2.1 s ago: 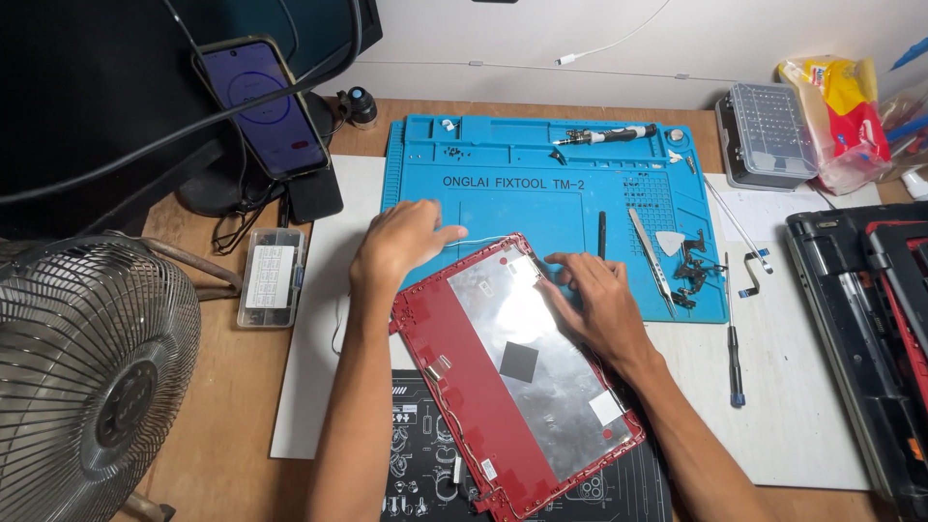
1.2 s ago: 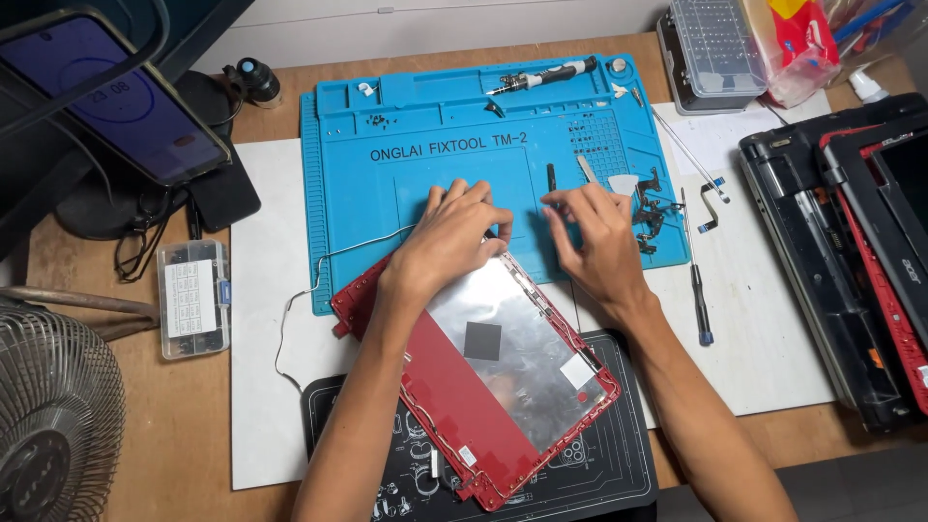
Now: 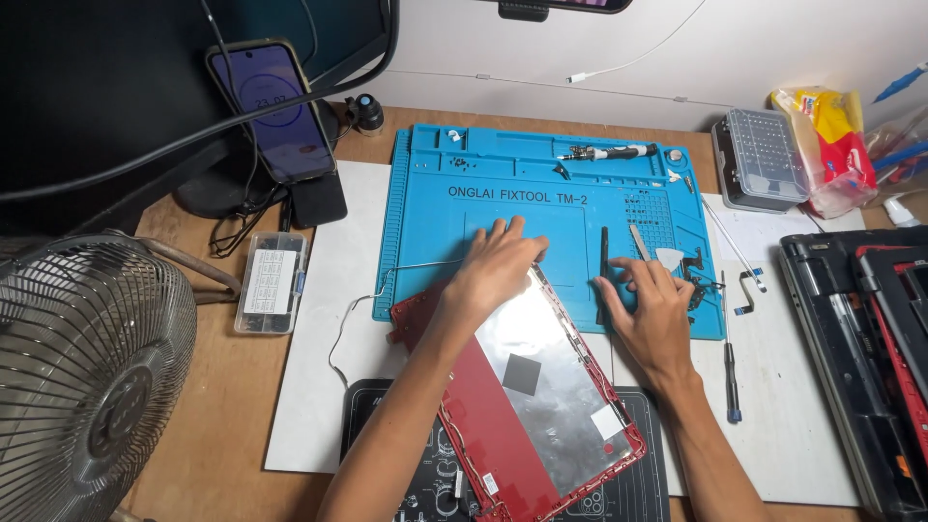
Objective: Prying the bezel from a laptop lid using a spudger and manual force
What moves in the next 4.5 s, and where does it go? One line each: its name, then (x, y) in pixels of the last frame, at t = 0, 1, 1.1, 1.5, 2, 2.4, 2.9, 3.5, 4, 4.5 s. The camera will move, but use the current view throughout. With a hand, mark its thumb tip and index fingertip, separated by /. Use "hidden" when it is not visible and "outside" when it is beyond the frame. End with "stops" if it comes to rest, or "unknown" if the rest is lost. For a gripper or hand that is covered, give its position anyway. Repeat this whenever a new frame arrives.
black plastic spudger: (605, 264) (588, 262) (588, 262) (590, 263) (597, 271) (597, 271) (596, 273) (612, 281) (646, 284) (629, 285)
left hand: (523, 277)/(534, 263) (502, 262)/(518, 238) (500, 259)/(516, 234) (499, 252)/(517, 236) (543, 248)/(557, 241) (574, 259)/(594, 247) (548, 248)/(565, 235) (571, 264)/(588, 261) (603, 284)/(600, 283) (551, 290)/(547, 288)
right hand: (597, 280)/(611, 264) (587, 293)/(594, 269) (590, 291)/(597, 269) (595, 287)/(602, 270) (630, 271)/(635, 261) (702, 257)/(697, 246) (599, 302)/(600, 277) (617, 289)/(619, 278) (627, 285)/(616, 276) (620, 285)/(625, 280)

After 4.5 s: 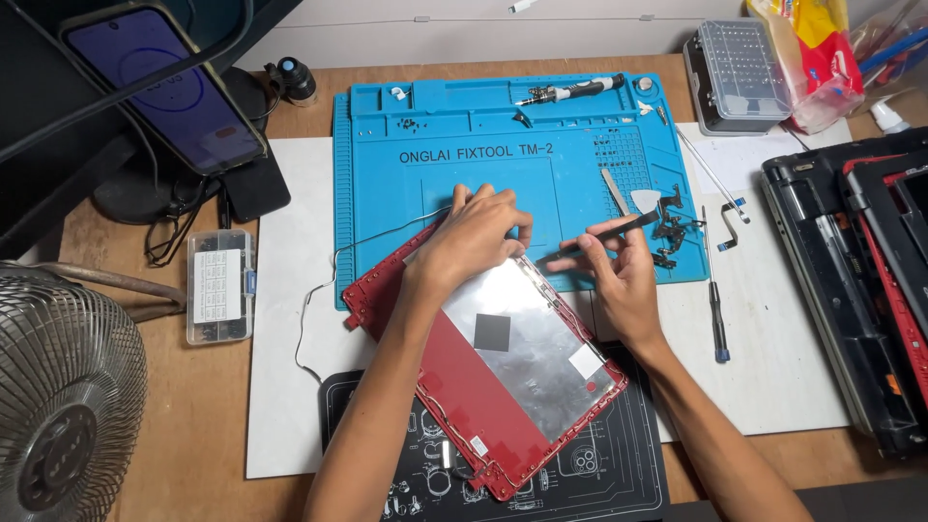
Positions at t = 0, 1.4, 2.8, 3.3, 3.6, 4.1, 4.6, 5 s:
black plastic spudger: (597, 238) (585, 235) (580, 223) (577, 229) (581, 224) stops
right hand: (589, 239)/(593, 232) (553, 244)/(558, 239) (542, 235)/(540, 235) stops

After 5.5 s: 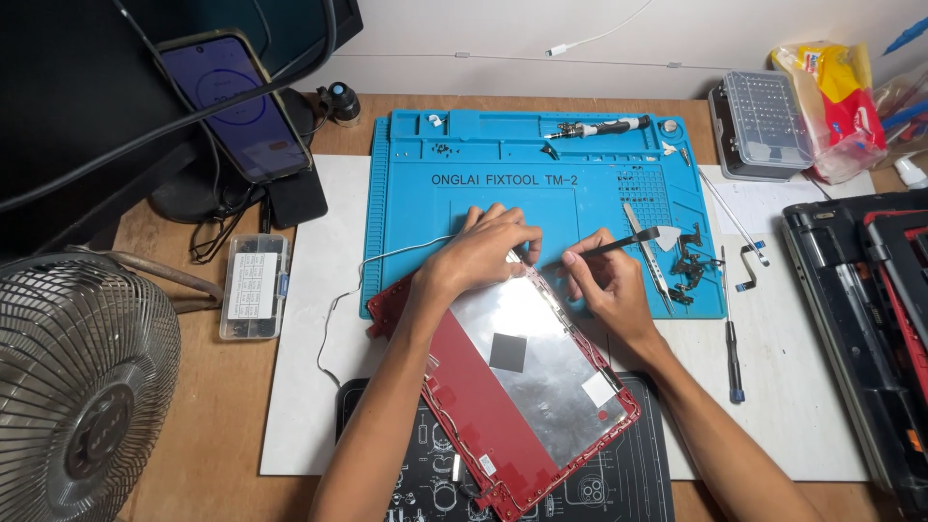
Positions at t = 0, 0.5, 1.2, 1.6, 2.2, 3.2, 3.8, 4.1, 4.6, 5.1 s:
black plastic spudger: (602, 249) (598, 252) (601, 250) (602, 250) (583, 265) stops
left hand: (523, 274)/(526, 265) (514, 267)/(524, 256) (508, 260)/(507, 261) (508, 265)/(505, 267) (509, 258)/(505, 260) (490, 232)/(489, 235) (473, 229)/(486, 225) (496, 241)/(518, 234) (508, 251)/(504, 251) (513, 252)/(505, 254)
right hand: (566, 256)/(564, 259) (563, 260)/(562, 262) (564, 255)/(564, 259) (566, 254)/(565, 257) (549, 270)/(547, 264) stops

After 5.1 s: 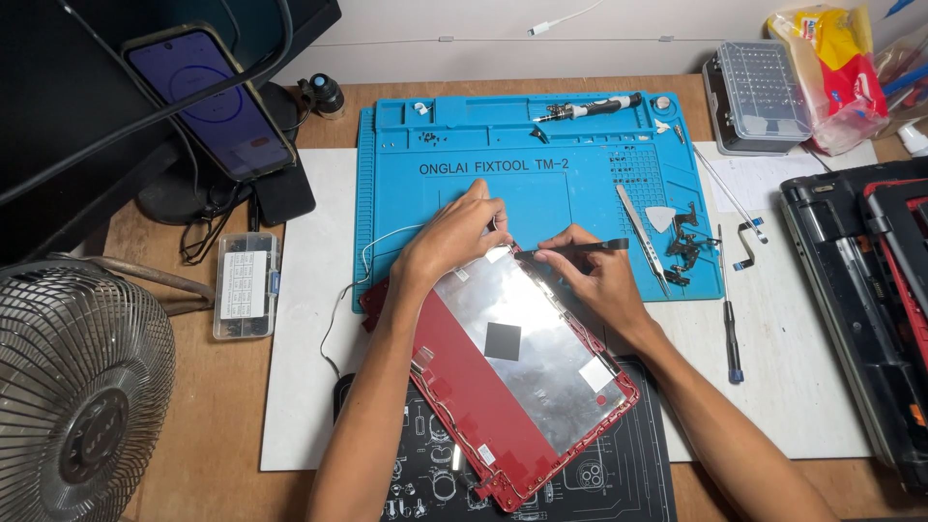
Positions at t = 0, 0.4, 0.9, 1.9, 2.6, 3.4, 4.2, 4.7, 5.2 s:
black plastic spudger: (574, 249) (576, 248) (577, 248) (575, 248) (573, 242) (567, 226) (553, 238) stops
thin white antenna wire: (364, 251) (352, 256) stops
left hand: (503, 239)/(495, 241) (480, 222)/(481, 219) (471, 220)/(472, 220) (481, 224)/(485, 221) (477, 224)/(477, 225) (480, 222)/(477, 223) (479, 223)/(476, 225) (482, 220)/(476, 223) (468, 220)/(472, 216)
right hand: (536, 255)/(538, 249) (538, 254)/(540, 248) (539, 254)/(538, 246) (538, 254)/(537, 247) (536, 232)/(535, 225) (528, 225)/(533, 225) (508, 241)/(515, 237) stops

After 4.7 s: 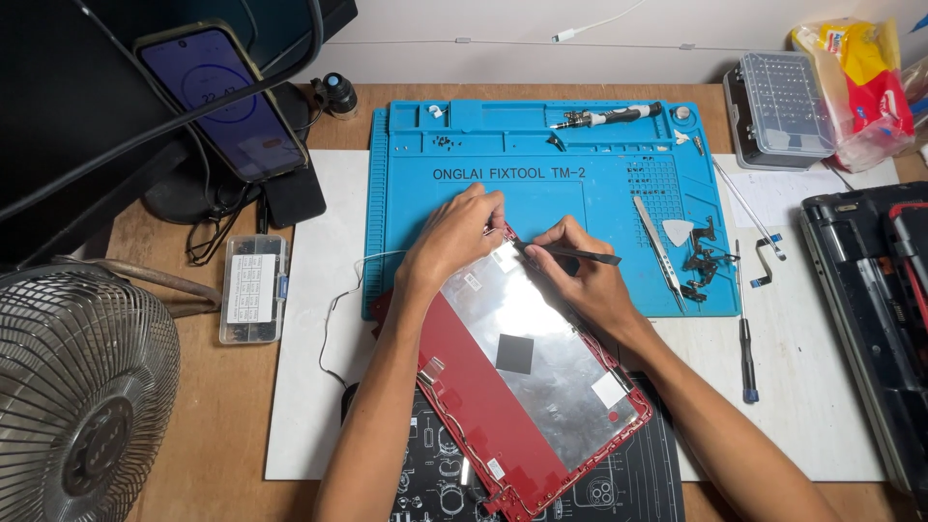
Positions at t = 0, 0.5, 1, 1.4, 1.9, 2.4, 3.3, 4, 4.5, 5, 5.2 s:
thin white antenna wire: (357, 264) (360, 263) (360, 262) (349, 291) (364, 261) (361, 264) (375, 256) (379, 256) (381, 247) stops
left hand: (497, 229)/(491, 232) (483, 229)/(487, 224) (474, 229)/(477, 233) (481, 227)/(483, 228) (485, 219)/(480, 225) (486, 218)/(483, 225) (505, 248)/(506, 229) (509, 244)/(511, 225) (507, 230)/(506, 233) stops
right hand: (527, 251)/(532, 247) (526, 248)/(533, 243) (527, 248)/(534, 245) (526, 251)/(532, 246) (524, 254)/(529, 247) (539, 233)/(528, 228) (531, 249)/(544, 249) (534, 251)/(557, 258) stops

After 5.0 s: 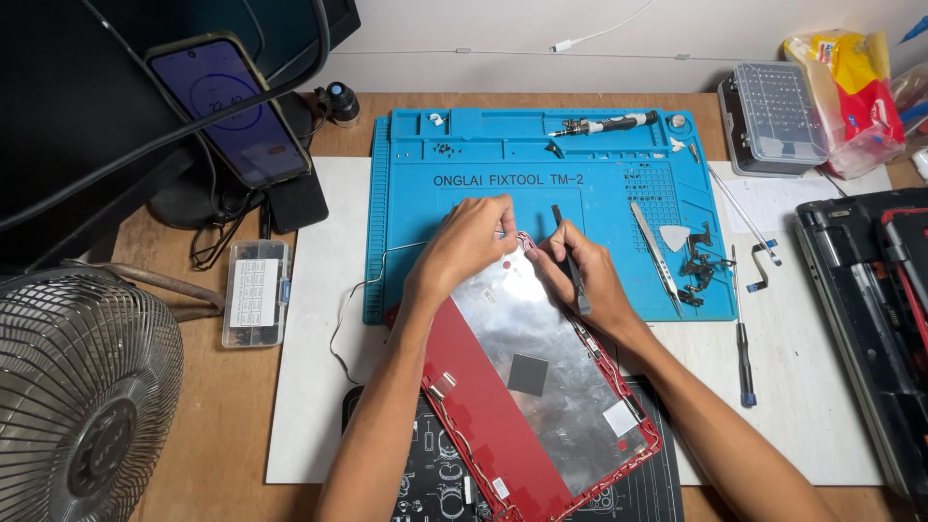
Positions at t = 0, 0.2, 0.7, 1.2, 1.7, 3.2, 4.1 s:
black plastic spudger: (571, 260) (570, 260) (571, 260) (576, 257) (590, 252) (578, 257) (582, 257)
thin white antenna wire: (384, 254) (384, 253) (384, 254) (384, 253) (388, 251) (400, 264) (375, 260)
left hand: (513, 240)/(503, 244) (511, 236)/(503, 241) (512, 234)/(504, 242) (512, 233)/(505, 240) (523, 231)/(515, 236) (533, 246)/(528, 251) (509, 241)/(501, 243)
right hand: (529, 254)/(556, 263) (530, 254)/(556, 263) (530, 254)/(557, 262) (542, 246)/(564, 260) (547, 246)/(575, 251) (543, 257)/(568, 262) (542, 253)/(542, 245)

